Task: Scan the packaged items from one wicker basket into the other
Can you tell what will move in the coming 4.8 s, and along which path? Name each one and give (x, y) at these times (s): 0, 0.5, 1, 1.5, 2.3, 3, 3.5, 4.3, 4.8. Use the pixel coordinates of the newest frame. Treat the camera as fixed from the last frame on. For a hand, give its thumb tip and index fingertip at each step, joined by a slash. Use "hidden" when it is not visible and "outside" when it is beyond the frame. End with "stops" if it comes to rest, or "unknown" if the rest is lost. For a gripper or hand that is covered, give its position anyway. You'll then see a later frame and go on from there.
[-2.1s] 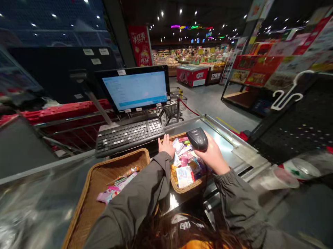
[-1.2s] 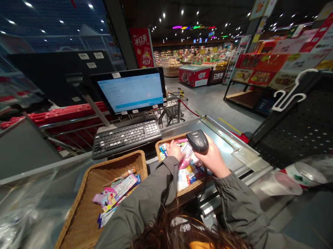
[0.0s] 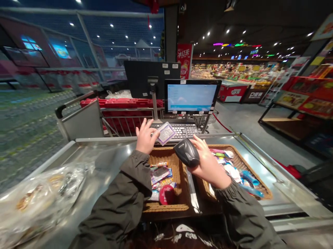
black barcode scanner: (187, 152) (178, 154) (180, 154) (183, 158) (202, 160) (258, 160) (257, 155) (251, 155) (254, 159)
small flat purple box: (165, 133) (157, 134) (156, 137) (158, 152) (156, 159) (154, 164) stops
pink tube-shaped package: (223, 169) (223, 169) (223, 169) (223, 169) (223, 169) (223, 169) (227, 163) (220, 157) (215, 153)
left hand: (158, 132)/(158, 135) (149, 133)/(150, 136) (149, 136)/(149, 140) (153, 149)/(153, 153) (156, 162)/(157, 162) (223, 173)/(218, 169) (223, 165)/(222, 162) unknown
right hand: (190, 165)/(184, 149) (181, 166)/(175, 151) (183, 166)/(176, 153) (184, 170)/(179, 157) (200, 170)/(200, 154) (250, 167)/(259, 153) (249, 162)/(257, 148) (242, 162)/(251, 147) (245, 166)/(254, 151)

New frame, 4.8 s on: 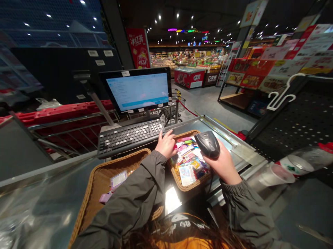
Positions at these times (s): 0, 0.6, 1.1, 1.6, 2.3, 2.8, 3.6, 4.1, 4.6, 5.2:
black barcode scanner: (208, 145) (214, 144) (213, 145) (190, 141) (161, 148) (165, 148) (156, 156) (155, 159) (194, 150) (213, 147)
pink tube-shaped package: (179, 146) (179, 156) (181, 150) (165, 129) (140, 127) (142, 127) (132, 155) (136, 175) (139, 181) (136, 175)
left hand: (177, 150)/(177, 147) (177, 161)/(176, 150) (177, 157)/(176, 151) (157, 134)/(158, 129) (126, 131)/(131, 126) (129, 132)/(133, 127) (123, 161)/(125, 155) (130, 182)/(130, 175) (141, 179)/(140, 176) (182, 169)/(183, 168)
right hand: (202, 153)/(207, 136) (209, 153)/(213, 137) (208, 153)/(211, 138) (188, 152)/(189, 135) (162, 160)/(157, 144) (164, 160)/(161, 142) (155, 168)/(152, 149) (154, 171)/(152, 151) (188, 162)/(191, 145) (208, 157)/(211, 140)

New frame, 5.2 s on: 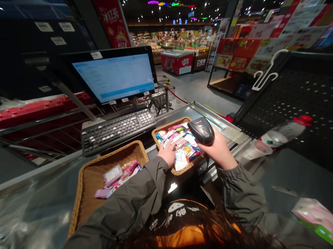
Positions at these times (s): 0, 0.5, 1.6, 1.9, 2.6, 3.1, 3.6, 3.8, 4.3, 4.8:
black barcode scanner: (201, 131) (201, 128) (162, 137) (151, 142) (150, 144) (144, 149) (145, 150) (162, 142) (197, 134) (200, 130)
white card pack with red edge: (181, 158) (178, 149) (132, 117) (126, 121) (118, 127) (114, 157) (126, 181) (132, 180) stops
left hand: (175, 156)/(175, 155) (171, 146)/(169, 149) (118, 121)/(123, 126) (114, 125)/(118, 129) (108, 130)/(113, 134) (109, 154)/(112, 158) (125, 174)/(126, 175) (127, 173)/(129, 170) (162, 143)/(166, 141) (167, 144)/(170, 141)
right hand: (197, 141)/(199, 125) (194, 138)/(199, 121) (161, 149)/(157, 129) (153, 155)/(145, 136) (152, 157)/(144, 139) (144, 163)/(138, 139) (143, 163)/(141, 143) (158, 155)/(160, 134) (191, 145)/(196, 125) (195, 140)/(198, 123)

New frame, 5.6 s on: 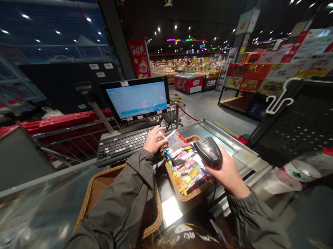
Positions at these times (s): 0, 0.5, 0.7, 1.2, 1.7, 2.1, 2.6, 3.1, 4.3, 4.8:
black barcode scanner: (209, 152) (200, 156) (194, 157) (164, 159) (155, 163) (154, 166) (151, 170) (148, 174) (216, 155) (215, 149)
white card pack with red edge: (175, 140) (160, 130) (154, 129) (141, 134) (135, 139) (133, 141) (128, 157) (128, 208) hidden hidden
slim white pack with blue end: hidden hidden hidden hidden hidden hidden hidden hidden (181, 156) (187, 147)
left hand: (167, 141)/(166, 142) (150, 133)/(150, 136) (143, 134)/(143, 137) (130, 138)/(130, 143) (124, 144)/(125, 148) (122, 146)/(123, 150) (119, 161)/(119, 165) (124, 201)/(121, 204) (175, 156)/(173, 154) (179, 150)/(180, 150)
right hand: (203, 162)/(208, 142) (194, 167)/(199, 145) (189, 168)/(192, 146) (165, 173)/(158, 155) (157, 177)/(150, 158) (156, 179)/(150, 156) (151, 183)/(147, 159) (146, 188)/(143, 163) (209, 166)/(214, 146) (209, 159)/(214, 139)

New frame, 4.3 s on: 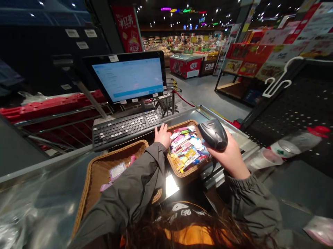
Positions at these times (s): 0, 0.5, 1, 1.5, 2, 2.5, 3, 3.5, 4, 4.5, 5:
black barcode scanner: (213, 135) (212, 130) (209, 131) (178, 140) (154, 146) (154, 147) (156, 149) (148, 154) (136, 161) (130, 165) (188, 140)
slim white pack with blue end: (178, 139) (183, 131) (174, 128) (149, 116) (125, 122) (124, 122) (123, 128) (115, 150) (119, 170) (126, 183) hidden
left hand: (172, 139)/(170, 137) (175, 134)/(176, 134) (167, 131)/(167, 130) (140, 125)/(139, 124) (118, 131)/(117, 129) (117, 130)/(115, 128) (117, 136)/(115, 135) (112, 158)/(111, 157) (114, 176)/(113, 175) (118, 175)/(117, 166) (161, 145)/(165, 142)
right hand: (205, 145)/(211, 126) (206, 139)/(211, 121) (203, 139)/(209, 121) (175, 152)/(175, 129) (156, 159)/(149, 141) (155, 160)/(149, 141) (157, 160)/(151, 141) (148, 166)/(143, 150) (137, 173)/(131, 155) (133, 177)/(128, 158) (183, 150)/(186, 130)

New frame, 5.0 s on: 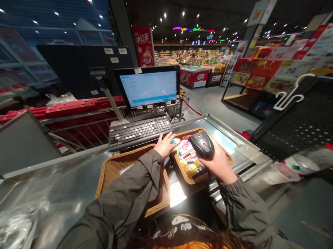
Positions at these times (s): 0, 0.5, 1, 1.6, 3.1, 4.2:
black barcode scanner: (202, 145) (211, 141) (208, 139) (177, 147) (163, 151) (172, 147)
slim lime-green package: (189, 139) (185, 138) (180, 136) (158, 127) (145, 145) (133, 192)
right hand: (197, 154)/(201, 136) (207, 149)/(211, 132) (204, 148)/(208, 130) (177, 158)/(173, 141) (163, 163)/(159, 145) (169, 158)/(171, 139)

